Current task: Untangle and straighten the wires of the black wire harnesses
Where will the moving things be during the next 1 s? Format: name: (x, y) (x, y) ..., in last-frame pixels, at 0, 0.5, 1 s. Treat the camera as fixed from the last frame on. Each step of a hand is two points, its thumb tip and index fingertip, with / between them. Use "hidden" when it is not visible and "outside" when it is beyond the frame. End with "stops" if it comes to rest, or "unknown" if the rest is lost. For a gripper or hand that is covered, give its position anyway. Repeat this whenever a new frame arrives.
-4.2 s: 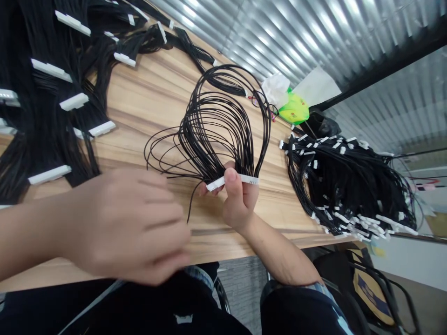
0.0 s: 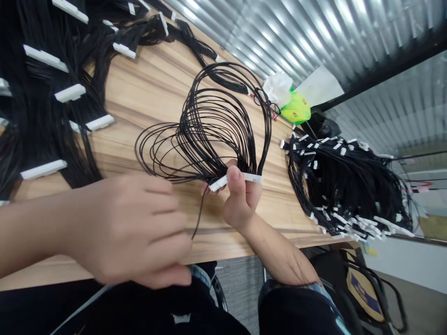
black wire harness with white connectors: (218, 130) (221, 132) (213, 138)
left hand: (184, 262)/(183, 228) (154, 175)/(202, 177) (191, 184)/(185, 178)
right hand: (230, 168)/(216, 191) (222, 175)/(209, 194) (214, 178)/(204, 198)

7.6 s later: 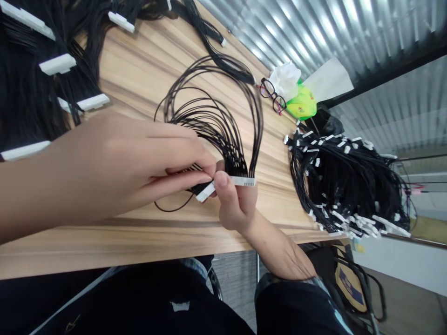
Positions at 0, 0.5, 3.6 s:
black wire harness with white connectors: (215, 128) (222, 125) (200, 133)
right hand: (220, 172)/(209, 198) (232, 164)/(218, 194) (203, 172)/(209, 201)

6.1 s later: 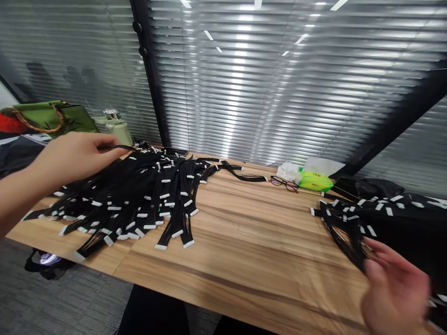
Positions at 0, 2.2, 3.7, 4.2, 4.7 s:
black wire harness with white connectors: (126, 150) (245, 198) (225, 209) (224, 213) (245, 211)
left hand: (126, 151)/(118, 154) (244, 202)/(246, 190) (237, 212)/(243, 220) (234, 209)/(243, 223) unknown
right hand: (344, 252)/(360, 247) (233, 207)/(220, 217) (230, 228)/(222, 249) (230, 231)/(224, 252) (252, 230)/(249, 249)

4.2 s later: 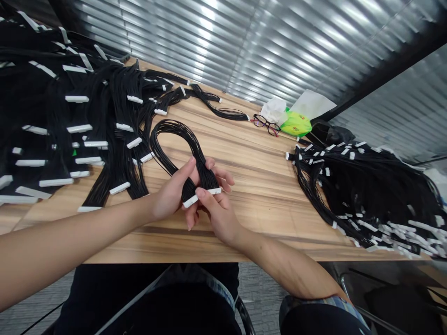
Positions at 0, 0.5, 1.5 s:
black wire harness with white connectors: (186, 160) (220, 156) (208, 163)
right hand: (195, 186)/(186, 211) (228, 183)/(221, 204) (211, 193)/(212, 212)

